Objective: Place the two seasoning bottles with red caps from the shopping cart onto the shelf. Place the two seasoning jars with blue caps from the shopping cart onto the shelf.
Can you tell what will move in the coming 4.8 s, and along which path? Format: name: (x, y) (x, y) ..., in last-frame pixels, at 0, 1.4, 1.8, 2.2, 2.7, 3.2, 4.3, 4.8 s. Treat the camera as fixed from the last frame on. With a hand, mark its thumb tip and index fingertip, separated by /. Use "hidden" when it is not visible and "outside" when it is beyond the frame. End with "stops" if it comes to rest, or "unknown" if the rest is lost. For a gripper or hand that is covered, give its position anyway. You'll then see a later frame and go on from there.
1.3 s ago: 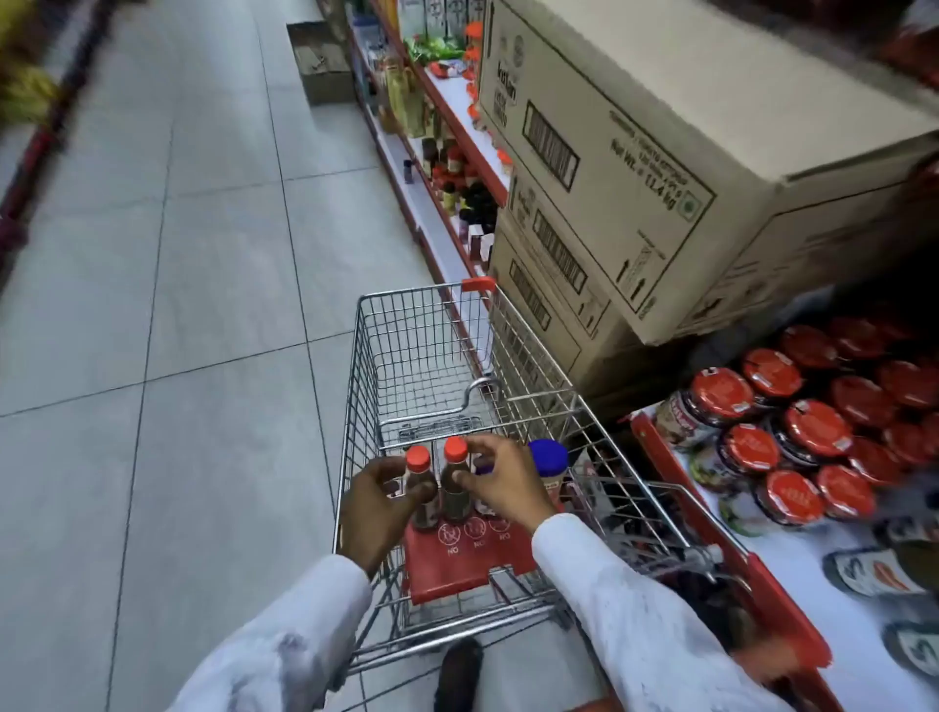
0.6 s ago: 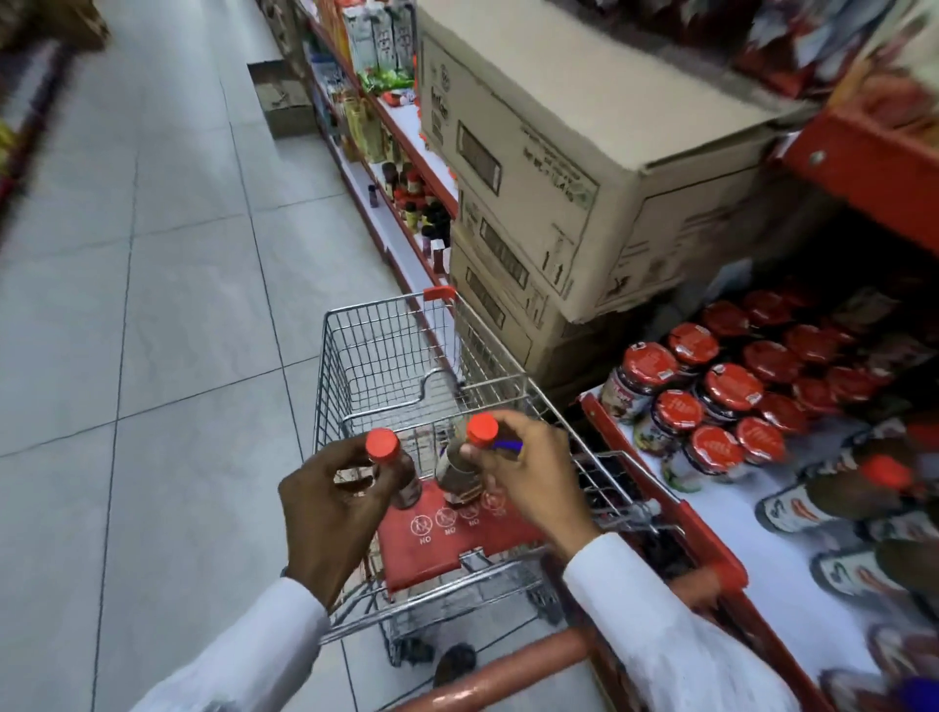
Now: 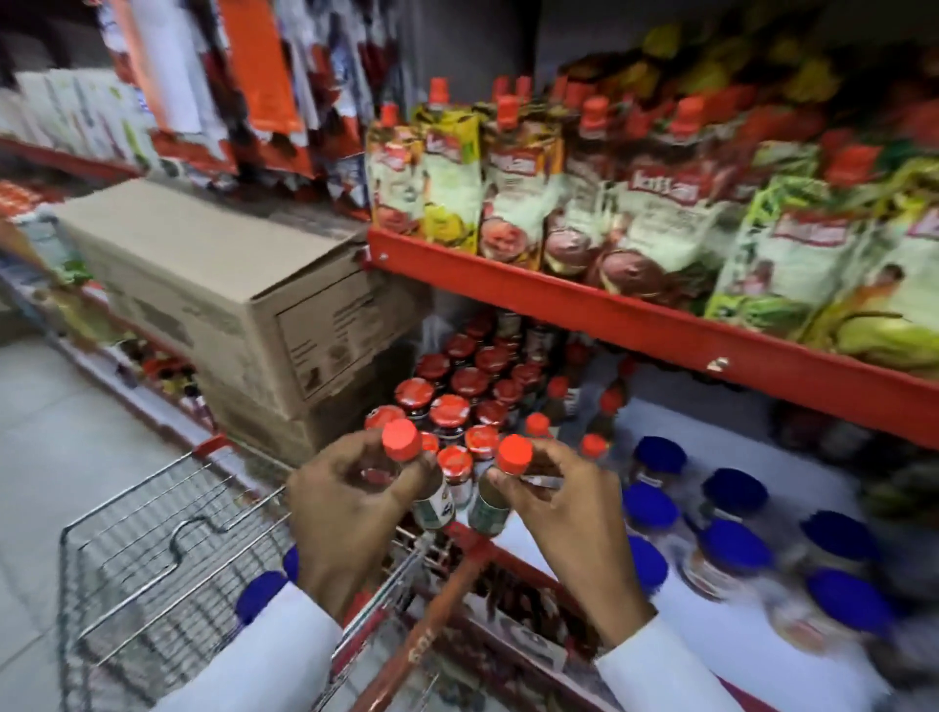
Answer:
red-capped seasoning bottle: (418, 476) (513, 482) stops
red-capped seasoning bottle: (499, 484) hidden (564, 510) stops
blue-capped jar with dark contents: (261, 606) (261, 606) (263, 609) (264, 612) (274, 609) (244, 599) (744, 628) (735, 610)
blue-capped jar with tan contents: (295, 567) (295, 567) (295, 567) (302, 572) (319, 572) (322, 532) (928, 701) (834, 662)
left hand: (434, 462)/(412, 445) (480, 489)/(453, 420) (304, 598)/(269, 526) (266, 619)/(228, 621) (285, 614)/(258, 609) (254, 615)/(224, 584) (750, 682)/(751, 615) (744, 649)/(730, 591)
right hand: (493, 474)/(501, 451) (527, 482)/(542, 422) (368, 544)/(348, 467) (302, 583)/(307, 547) (315, 595)/(315, 555) (309, 560)/(314, 514) outside (833, 686)/(875, 651)

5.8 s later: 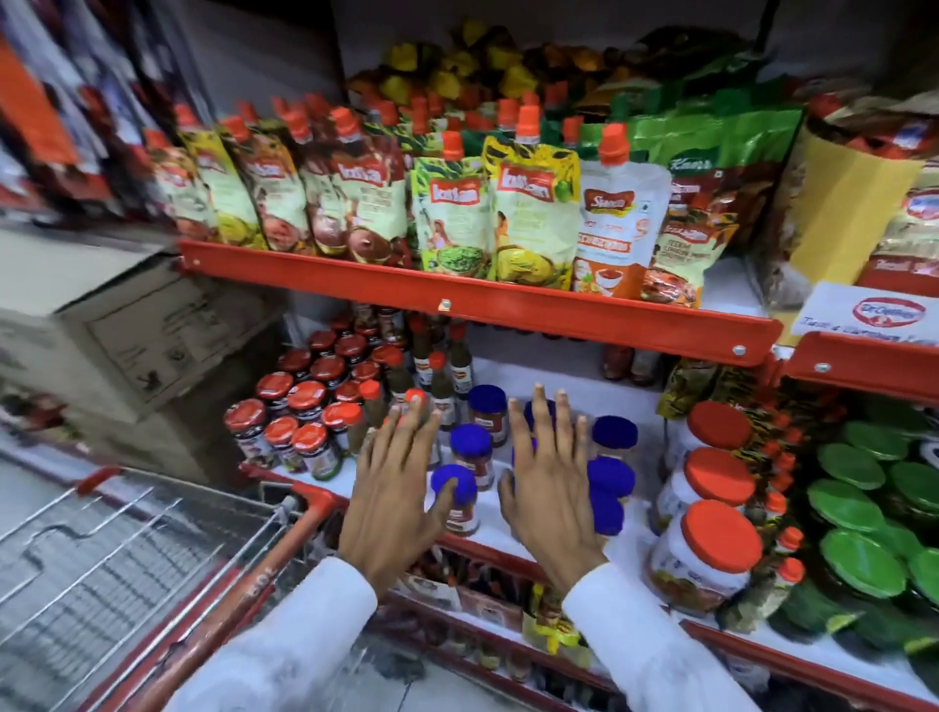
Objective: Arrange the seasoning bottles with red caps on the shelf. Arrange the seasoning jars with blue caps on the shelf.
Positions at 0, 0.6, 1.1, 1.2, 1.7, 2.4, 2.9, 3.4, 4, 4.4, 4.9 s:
red-capped seasoning bottle: (357, 430) (362, 444) (368, 446) (367, 447) (361, 446) (361, 449) stops
left hand: (455, 476)/(435, 413) (338, 427)/(337, 397) (347, 426)/(354, 407) (346, 430)/(354, 408) (350, 425)/(347, 407) (345, 431)/(354, 403) (342, 433)/(356, 408) (342, 439)/(356, 412) (339, 439)/(352, 403) (415, 449)/(421, 431) (503, 518)/(518, 500)
right hand: (509, 470)/(521, 401) (370, 428)/(383, 415) (396, 439)/(388, 414) (397, 442)/(391, 411) (386, 435)/(388, 418) (383, 444)/(391, 416) (386, 447)/(390, 420) (387, 451)/(389, 422) (384, 454)/(394, 412) (507, 491)/(517, 461) (553, 509)/(547, 473)

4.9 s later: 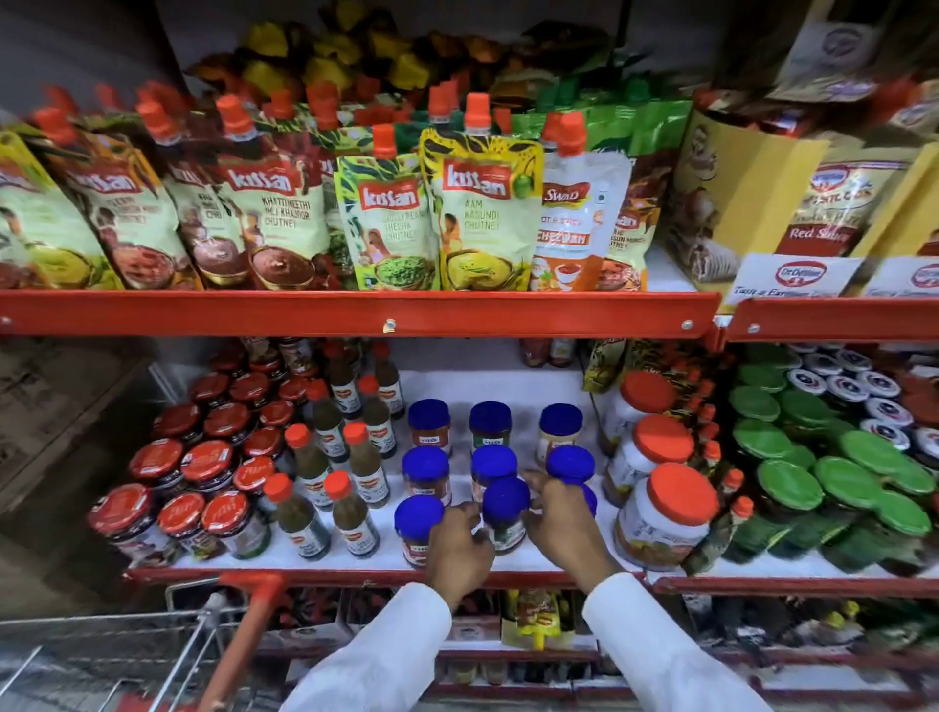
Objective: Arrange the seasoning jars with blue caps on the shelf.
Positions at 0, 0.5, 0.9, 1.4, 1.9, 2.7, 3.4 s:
blue-capped jar with tan contents: (581, 502) (581, 502) (581, 502) (581, 502) (569, 515) (574, 523) (576, 526)
left hand: (483, 538)/(491, 514) (475, 542)/(490, 511) (476, 541)/(490, 512) (476, 522)/(473, 479) (560, 510)/(572, 490) (566, 528)/(578, 508) (565, 528)/(576, 510)
right hand: (532, 513)/(515, 478) (512, 530)/(513, 497) (502, 532)/(511, 499) (544, 533)/(552, 505) (594, 532)/(600, 503) (619, 522)/(601, 497) (618, 520)/(606, 500)

